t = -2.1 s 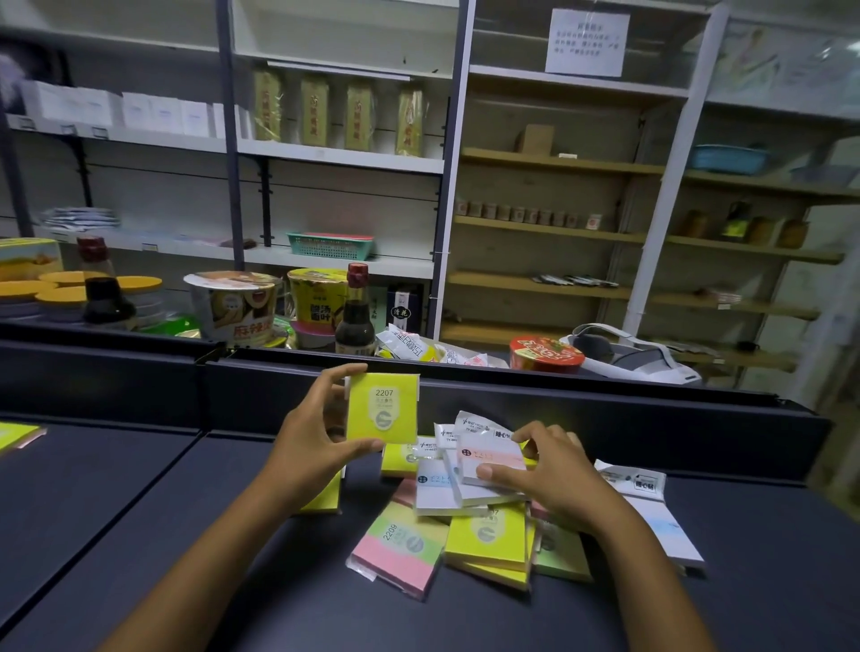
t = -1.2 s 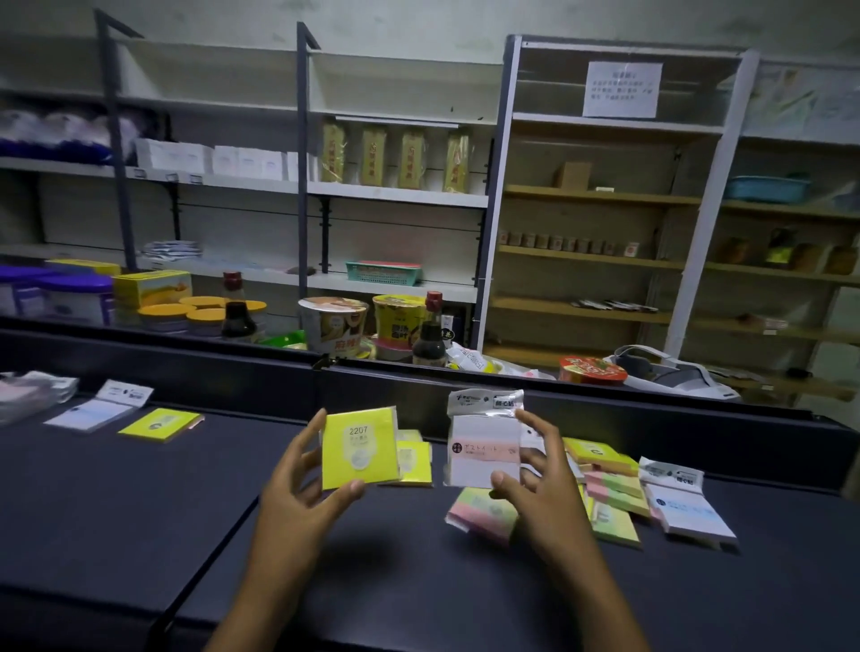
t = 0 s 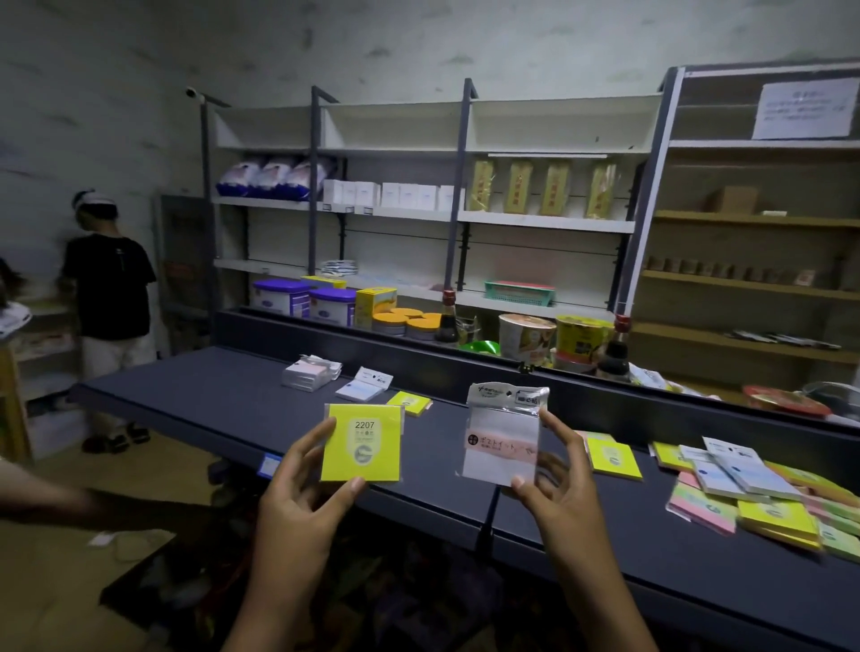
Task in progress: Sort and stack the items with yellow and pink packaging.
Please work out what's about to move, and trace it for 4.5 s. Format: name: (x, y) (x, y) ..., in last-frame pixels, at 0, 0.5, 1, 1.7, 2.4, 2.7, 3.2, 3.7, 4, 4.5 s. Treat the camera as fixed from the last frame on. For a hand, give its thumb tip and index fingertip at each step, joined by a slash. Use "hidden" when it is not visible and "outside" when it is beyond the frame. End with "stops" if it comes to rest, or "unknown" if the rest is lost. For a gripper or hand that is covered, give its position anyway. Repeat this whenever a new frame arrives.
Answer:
yellow sticky note pad: (363, 442) (366, 387) (390, 372) (407, 394) stops
white note pack with pink stripe: (503, 437) (463, 386) (431, 346) (442, 337) (428, 351) (412, 353) (337, 338) (295, 339) (294, 349) (292, 349)
left hand: (363, 484)/(342, 422) (365, 418)/(350, 371) (388, 390)/(384, 358) (401, 395)/(401, 377) (377, 387)/(377, 376) (330, 375)/(329, 360) (282, 359)/(283, 346) (263, 349)/(265, 338) (263, 347)/(265, 335) (287, 353)/(290, 341)
right hand: (517, 476)/(539, 410) (479, 423)/(495, 370) (448, 380)/(464, 338) (456, 366)/(476, 332) (440, 379)/(458, 345) (423, 384)/(441, 347) (352, 364)/(368, 331) (308, 358)/(325, 336) (307, 367)/(322, 352) (325, 367)/(340, 359)

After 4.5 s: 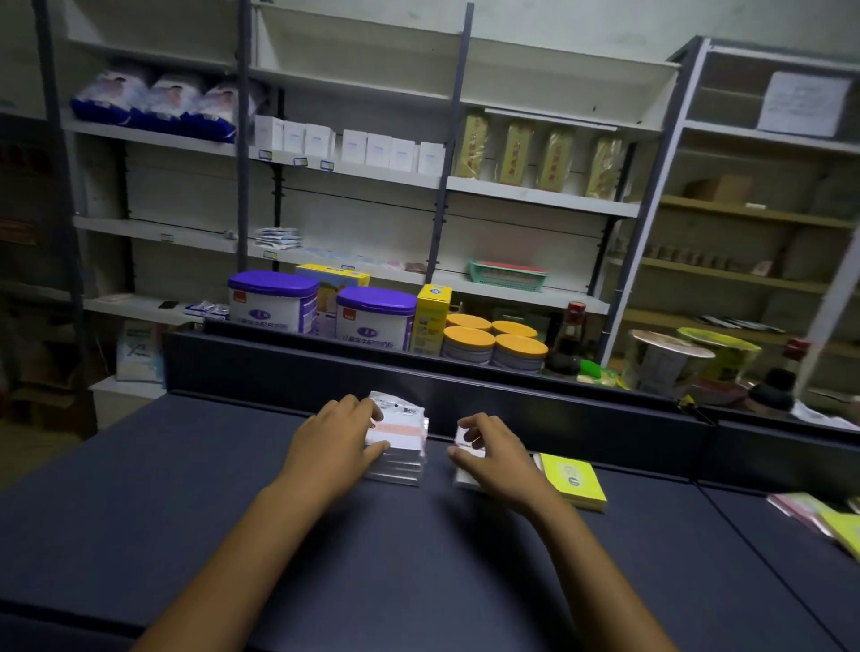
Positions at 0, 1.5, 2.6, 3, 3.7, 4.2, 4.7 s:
left hand: (391, 434)/(383, 407) outside outside outside outside outside outside
right hand: (452, 448)/(461, 426) outside outside outside outside outside outside

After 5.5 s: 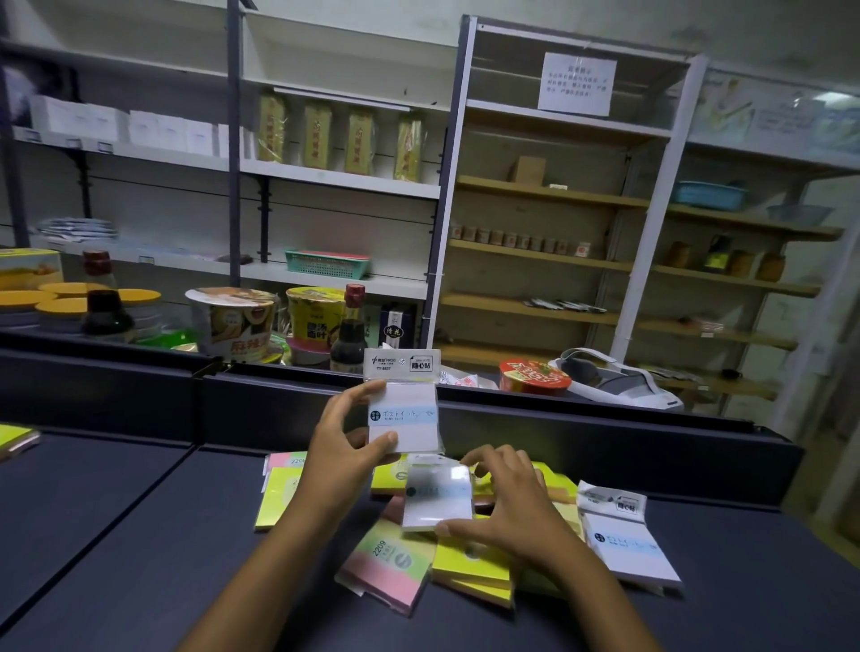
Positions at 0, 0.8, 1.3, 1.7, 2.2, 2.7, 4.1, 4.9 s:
white note pack with blue stripe: (402, 403) (285, 479) outside hidden hidden outside outside outside
white note pack with blue stripe: (438, 495) (435, 462) (154, 631) outside outside outside outside hidden
left hand: (397, 437)/(386, 386) (278, 559)/(246, 456) outside unknown
right hand: (435, 525)/(457, 466) (436, 533)/(463, 444) outside unknown

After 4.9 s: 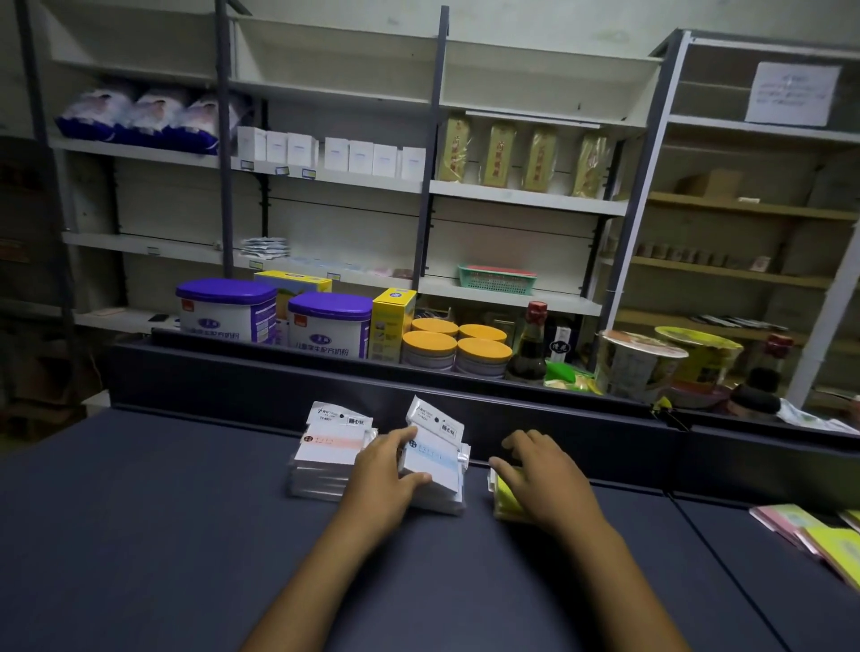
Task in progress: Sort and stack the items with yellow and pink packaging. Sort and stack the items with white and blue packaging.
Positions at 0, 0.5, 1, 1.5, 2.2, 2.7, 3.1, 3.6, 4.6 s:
yellow sticky note pad: (840, 553) (840, 553) (840, 553) (840, 553) (840, 553) (840, 553) (840, 553) (840, 560) (782, 462)
pink and green sticky note pad: (789, 520) (789, 520) (789, 520) (789, 520) (789, 520) (789, 520) (789, 520) (789, 520) (796, 539)
left hand: (427, 473)/(414, 425) (425, 476)/(412, 440) (490, 484)/(475, 454) outside/(805, 600) outside outside outside/(859, 515) outside/(818, 514) (817, 505)/(777, 430)
right hand: (491, 450)/(502, 436) (496, 456)/(505, 444) (582, 499)/(591, 479) outside outside outside outside outside outside/(838, 536)

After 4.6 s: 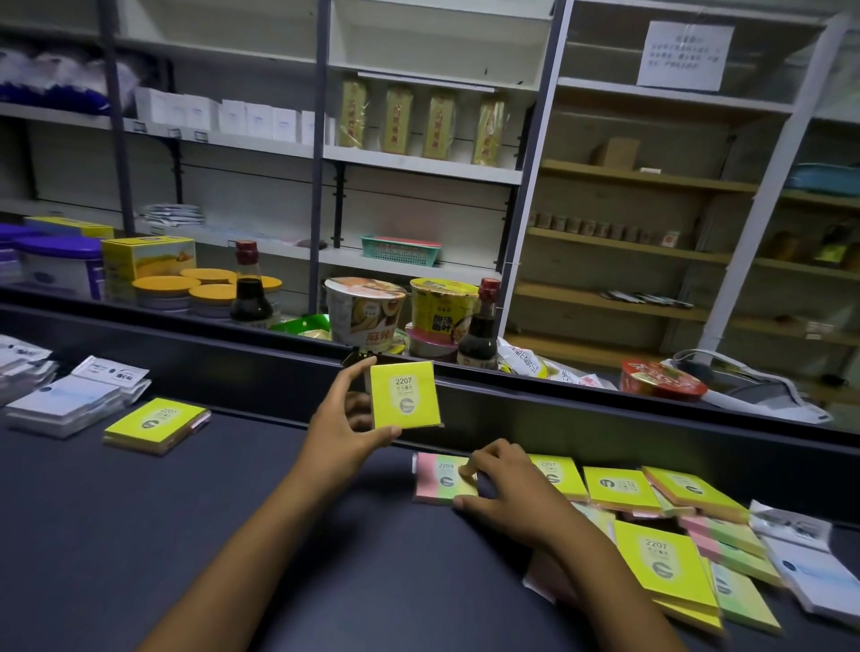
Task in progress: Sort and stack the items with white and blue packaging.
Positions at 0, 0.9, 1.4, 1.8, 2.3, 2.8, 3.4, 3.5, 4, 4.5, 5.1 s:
yellow sticky note pad: (404, 395) (375, 406) (122, 507) outside outside (75, 393) (178, 412) (177, 412) (185, 413) stops
pink and green sticky note pad: (445, 477) (465, 444) (337, 520) (102, 606) (111, 500) (192, 405) (204, 359) (202, 364) (236, 374) (245, 433) (243, 440)
left hand: (399, 433)/(377, 359) (369, 448)/(334, 370) (66, 596)/(2, 462) outside outside (18, 432)/(13, 380) (129, 414)/(147, 391) (125, 412)/(144, 390) (140, 383)/(150, 364) (132, 383)/(139, 367) (142, 388)/(151, 373)
right hand: (451, 497)/(459, 471) (473, 486)/(477, 407) (317, 606)/(353, 502) outside/(62, 606) (60, 584)/(88, 478) (170, 454)/(185, 377) (182, 393)/(199, 332) (181, 396)/(200, 335) (219, 407)/(237, 348) (230, 454)/(253, 409) (234, 454)/(253, 425)

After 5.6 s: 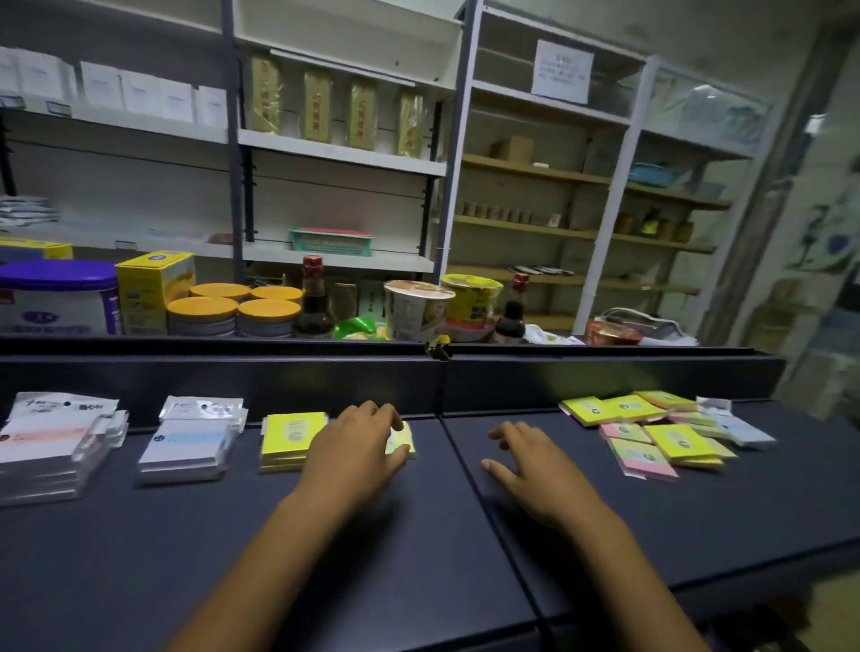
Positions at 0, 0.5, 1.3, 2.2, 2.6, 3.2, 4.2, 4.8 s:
yellow sticky note pad: (591, 409) (591, 409) (591, 409) (592, 408) (587, 404) (600, 380) (596, 368) (584, 393)
yellow sticky note pad: (632, 406) (632, 406) (632, 406) (632, 406) (632, 406) (629, 406) (642, 382) (645, 391)
left hand: (411, 434)/(404, 416) (662, 488)/(633, 463) (669, 442)/(649, 429) (612, 406)/(580, 394) (604, 413)/(578, 387) (610, 389)/(608, 378) (608, 378)/(600, 367) (600, 407)/(588, 392)
right hand: (483, 453)/(489, 429) (728, 503)/(721, 477) (741, 457)/(735, 440) (647, 384)/(642, 377) (638, 384)/(632, 375) (646, 391)/(639, 381) (653, 402)/(655, 358) (672, 394)/(671, 380)

